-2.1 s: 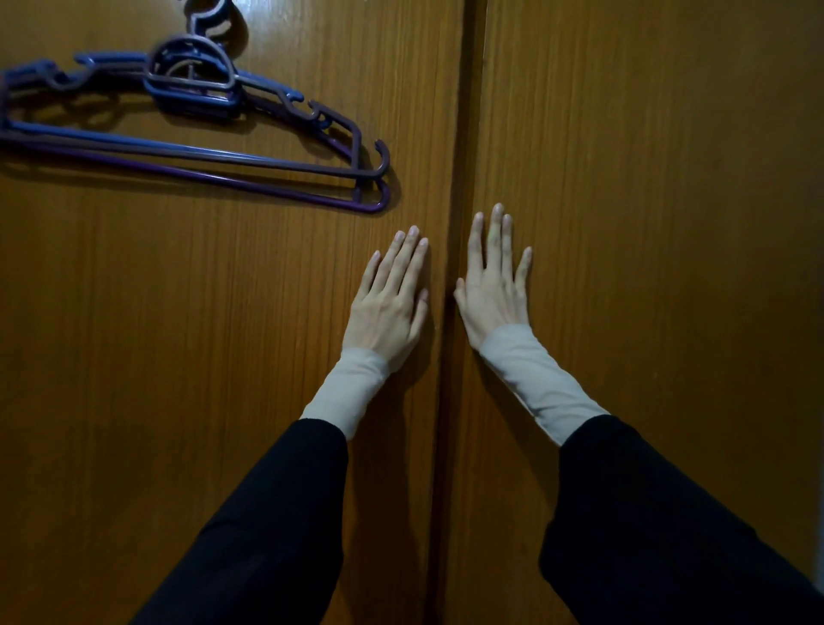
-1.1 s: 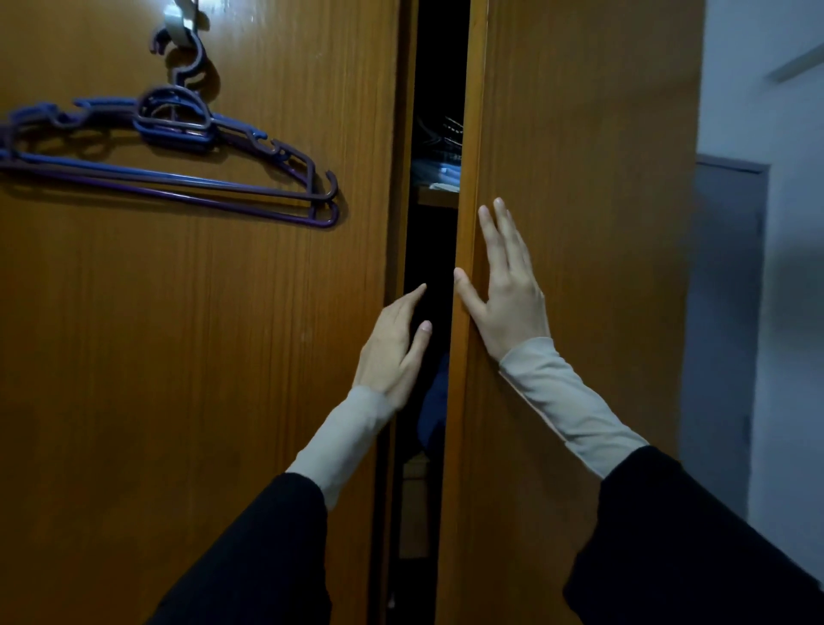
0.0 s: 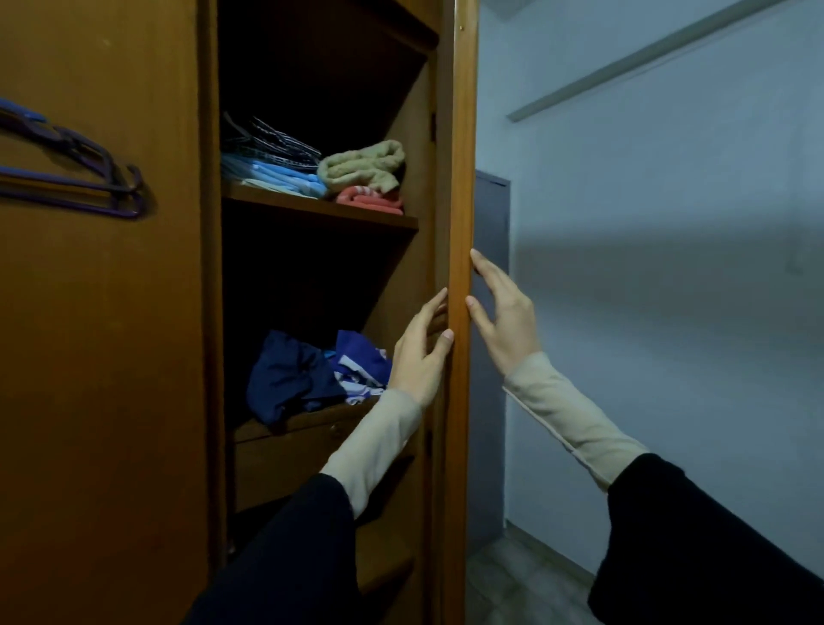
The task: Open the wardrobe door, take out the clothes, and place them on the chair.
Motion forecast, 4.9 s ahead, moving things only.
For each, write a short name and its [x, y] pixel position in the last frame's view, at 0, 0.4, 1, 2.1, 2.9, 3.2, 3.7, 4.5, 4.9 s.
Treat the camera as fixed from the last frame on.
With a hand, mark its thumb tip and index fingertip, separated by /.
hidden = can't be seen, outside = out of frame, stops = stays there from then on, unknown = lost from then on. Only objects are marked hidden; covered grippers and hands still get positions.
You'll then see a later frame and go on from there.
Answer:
wooden wardrobe door: [456, 309] [484, 310] [420, 313] stops
navy blue garment: [291, 378] [291, 378] [291, 378] [291, 378] [330, 347] [326, 354] [336, 353] [336, 369] [339, 371]
blue and white patterned garment: [360, 366] [360, 366] [360, 366] [360, 366] [365, 359] [368, 364] [376, 363] [377, 375] [381, 375]
left hand: [454, 330]/[447, 291] [506, 335]/[515, 296] [447, 372]/[459, 340] [314, 369]/[317, 350] [317, 351]/[295, 327] [305, 354]/[289, 340] [318, 354]/[310, 353] [327, 380]/[311, 362] [331, 380]/[313, 378]
right hand: [469, 296]/[473, 250] [540, 303]/[539, 266] [498, 334]/[493, 297] [358, 362]/[356, 341] [336, 354]/[341, 338] [331, 358]/[341, 347] [333, 364]/[339, 365] [340, 374]/[339, 367] [340, 375]/[348, 380]

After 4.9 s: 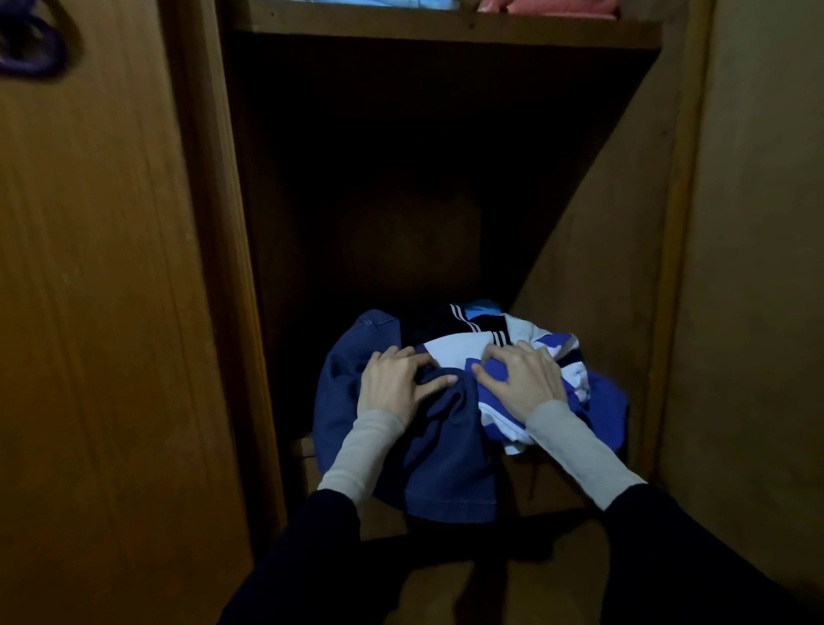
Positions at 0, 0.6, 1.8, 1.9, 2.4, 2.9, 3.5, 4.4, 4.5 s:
navy blue garment: [406, 419] [428, 410] outside outside hidden hidden hidden hidden hidden
blue and white patterned garment: [547, 393] [594, 383] hidden hidden hidden hidden hidden hidden hidden
left hand: [455, 371]/[431, 361] [456, 317]/[436, 340] outside/[573, 621] outside unknown
right hand: [473, 363]/[488, 370] [509, 319]/[515, 329] outside outside unknown

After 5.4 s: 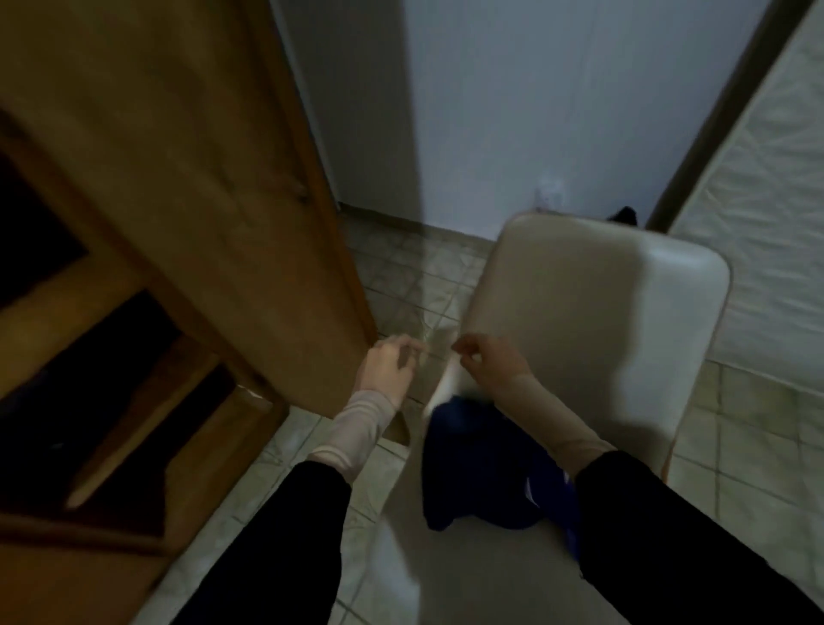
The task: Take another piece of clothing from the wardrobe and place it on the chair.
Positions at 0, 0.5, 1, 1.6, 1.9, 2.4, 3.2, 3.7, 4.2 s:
left hand: [405, 355]/[422, 349] [54, 338]/[85, 331] outside outside outside outside outside outside outside
right hand: [463, 356]/[455, 349] [160, 312]/[141, 312] outside outside outside outside outside outside outside

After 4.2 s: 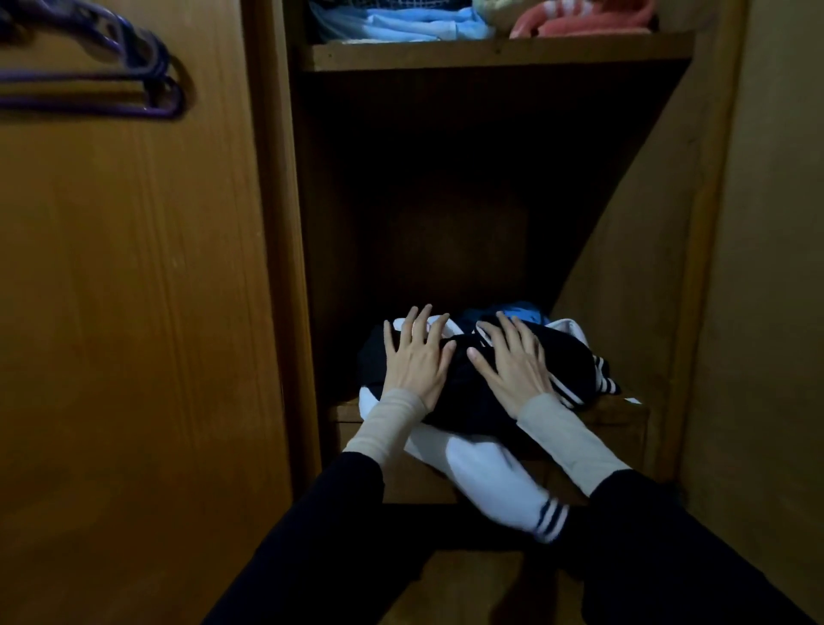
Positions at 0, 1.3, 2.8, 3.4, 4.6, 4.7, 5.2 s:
black jacket with white striped sleeves: [474, 384] [455, 391] hidden hidden hidden hidden hidden
left hand: [454, 339]/[444, 313] [437, 328]/[430, 341] unknown
right hand: [469, 347]/[479, 321] [457, 334]/[466, 339] unknown

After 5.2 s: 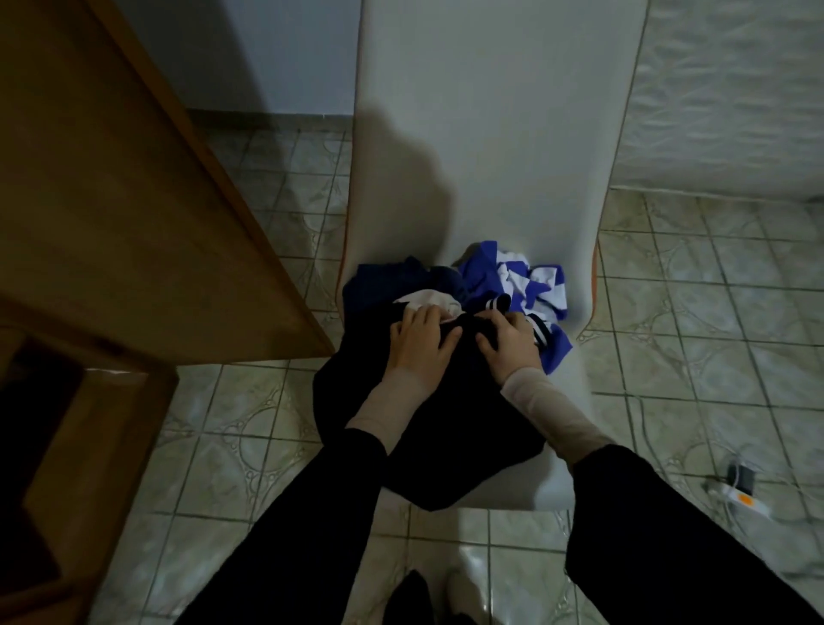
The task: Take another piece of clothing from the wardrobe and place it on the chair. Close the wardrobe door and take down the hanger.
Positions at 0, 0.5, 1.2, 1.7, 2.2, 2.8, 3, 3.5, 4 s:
left hand: [456, 322]/[443, 319] [410, 267]/[405, 263] unknown
right hand: [478, 336]/[478, 315] [465, 285]/[456, 255] unknown

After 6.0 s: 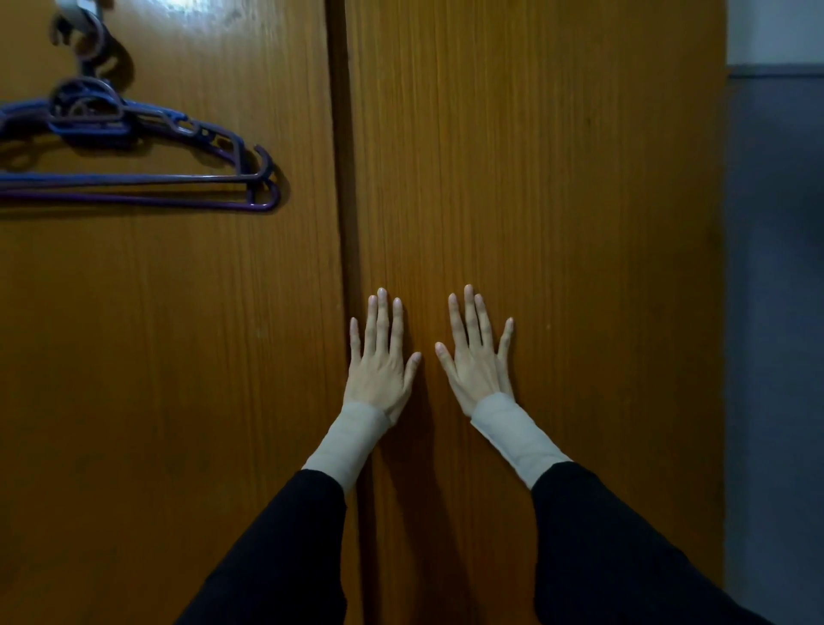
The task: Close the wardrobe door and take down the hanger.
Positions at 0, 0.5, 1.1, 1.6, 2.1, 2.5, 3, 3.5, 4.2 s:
bunch of purple and blue hangers: [100, 152] [100, 152] [100, 152] [100, 152] [111, 141] [102, 115] [103, 159] [166, 290] [351, 512]

